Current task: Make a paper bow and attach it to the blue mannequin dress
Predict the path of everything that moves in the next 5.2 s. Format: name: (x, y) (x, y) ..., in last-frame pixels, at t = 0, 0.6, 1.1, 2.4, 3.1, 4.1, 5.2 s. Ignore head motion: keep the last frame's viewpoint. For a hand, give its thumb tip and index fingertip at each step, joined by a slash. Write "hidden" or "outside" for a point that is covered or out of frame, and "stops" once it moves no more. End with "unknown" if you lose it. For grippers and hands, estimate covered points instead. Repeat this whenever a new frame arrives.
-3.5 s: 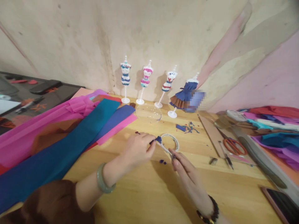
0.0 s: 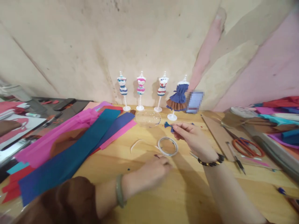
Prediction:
blue and teal paper bow: (169, 126) (159, 157) (174, 144) (156, 123) (158, 128) (158, 126) (161, 131)
right hand: (173, 126)/(171, 129) (162, 154)/(161, 158) (180, 145)/(178, 145) (162, 121)/(159, 123) (162, 127)/(158, 130) (163, 127)/(161, 123) (165, 127)/(162, 121)

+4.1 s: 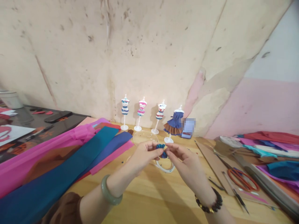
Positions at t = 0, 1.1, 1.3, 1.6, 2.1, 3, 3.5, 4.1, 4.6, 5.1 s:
blue and teal paper bow: (162, 150) (164, 156) (162, 150) (161, 148) (160, 149) (163, 151) (160, 151) (157, 153) (162, 156) (165, 152)
black-handled thread snips: (212, 191) (212, 191) (212, 191) (212, 191) (212, 191) (212, 191) (212, 191) (212, 191) (196, 180) (182, 158)
left hand: (167, 150)/(164, 151) (169, 158)/(165, 156) (166, 153)/(163, 150) (164, 150)/(162, 143) (163, 148)/(160, 142) (163, 150)/(160, 151) (164, 154)/(166, 153) (159, 155)/(162, 157) (165, 160)/(167, 160) (168, 152)/(164, 154)
right hand: (166, 151)/(164, 147) (168, 151)/(165, 145) (168, 148)/(167, 141) (163, 151)/(164, 141) (162, 154)/(163, 142) (163, 153)/(159, 147) (168, 152)/(162, 152) (187, 170)/(180, 166) (199, 184)/(188, 178) (173, 159)/(164, 153)

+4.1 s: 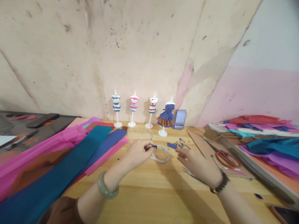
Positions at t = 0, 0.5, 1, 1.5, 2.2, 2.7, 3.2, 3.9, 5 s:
blue and teal paper bow: (151, 147) (156, 148) (158, 144) (161, 146) (162, 147) (163, 148) (162, 149) (167, 151) (169, 153)
black-handled thread snips: (191, 174) (187, 167) (168, 149) (170, 152) (170, 150) (172, 148) (209, 168) stops
left hand: (153, 148)/(156, 150) (159, 152)/(161, 151) (160, 145)/(157, 147) (161, 146)/(158, 147) (163, 148)/(161, 149) (163, 148)/(162, 149) (167, 153)/(164, 144) (171, 160)/(167, 143) (171, 156)/(167, 156)
right hand: (180, 158)/(174, 156) (191, 169)/(181, 165) (166, 151)/(157, 146) (166, 152)/(157, 146) (168, 152)/(158, 146) (172, 148)/(163, 141) (179, 147)/(178, 151) (173, 148)/(169, 150) (171, 148)/(168, 150)

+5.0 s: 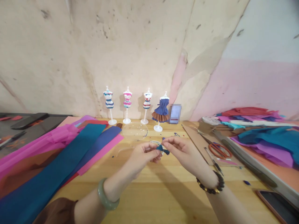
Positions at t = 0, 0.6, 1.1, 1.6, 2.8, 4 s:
blue and teal paper bow: (163, 149) (164, 146) (162, 144) (161, 151) (160, 150) (154, 144)
left hand: (164, 151)/(160, 152) (165, 152)/(160, 152) (160, 151)/(159, 153) (158, 152)/(162, 156) (162, 150)/(158, 151) (156, 145)/(151, 137)
right hand: (164, 144)/(161, 146) (164, 141)/(164, 146) (163, 140)/(162, 144) (160, 145)/(160, 137) (161, 148)/(159, 137) (158, 149)/(157, 144)

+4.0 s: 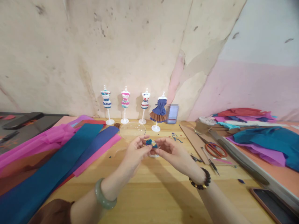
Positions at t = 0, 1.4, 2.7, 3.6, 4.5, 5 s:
blue and teal paper bow: (152, 144) (154, 146) (157, 152) (157, 151) (154, 148) (154, 148)
left hand: (154, 145)/(149, 137) (155, 146)/(151, 141) (160, 154)/(155, 142) (160, 155)/(155, 143) (156, 148)/(149, 139) (157, 150)/(150, 140)
right hand: (155, 149)/(154, 144) (158, 146)/(157, 137) (157, 146)/(159, 151) (156, 145)/(157, 151) (155, 148)/(155, 143) (156, 148)/(155, 141)

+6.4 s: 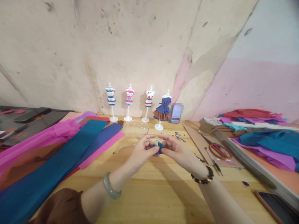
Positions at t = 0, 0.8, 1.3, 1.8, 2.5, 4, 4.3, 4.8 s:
blue and teal paper bow: (159, 147) (157, 148) (157, 149) (171, 117) (167, 99) (165, 105) stops
left hand: (162, 147)/(156, 138) (155, 137)/(155, 137) (153, 139)/(152, 134) (153, 128)/(148, 126) (162, 98)/(158, 97) (165, 109)/(160, 97) (166, 108)/(164, 99) (167, 107)/(165, 102)
right hand: (160, 150)/(157, 138) (160, 149)/(157, 138) (158, 150)/(156, 139) (173, 118)/(174, 112) (171, 97)/(173, 94) (168, 105)/(173, 100) stops

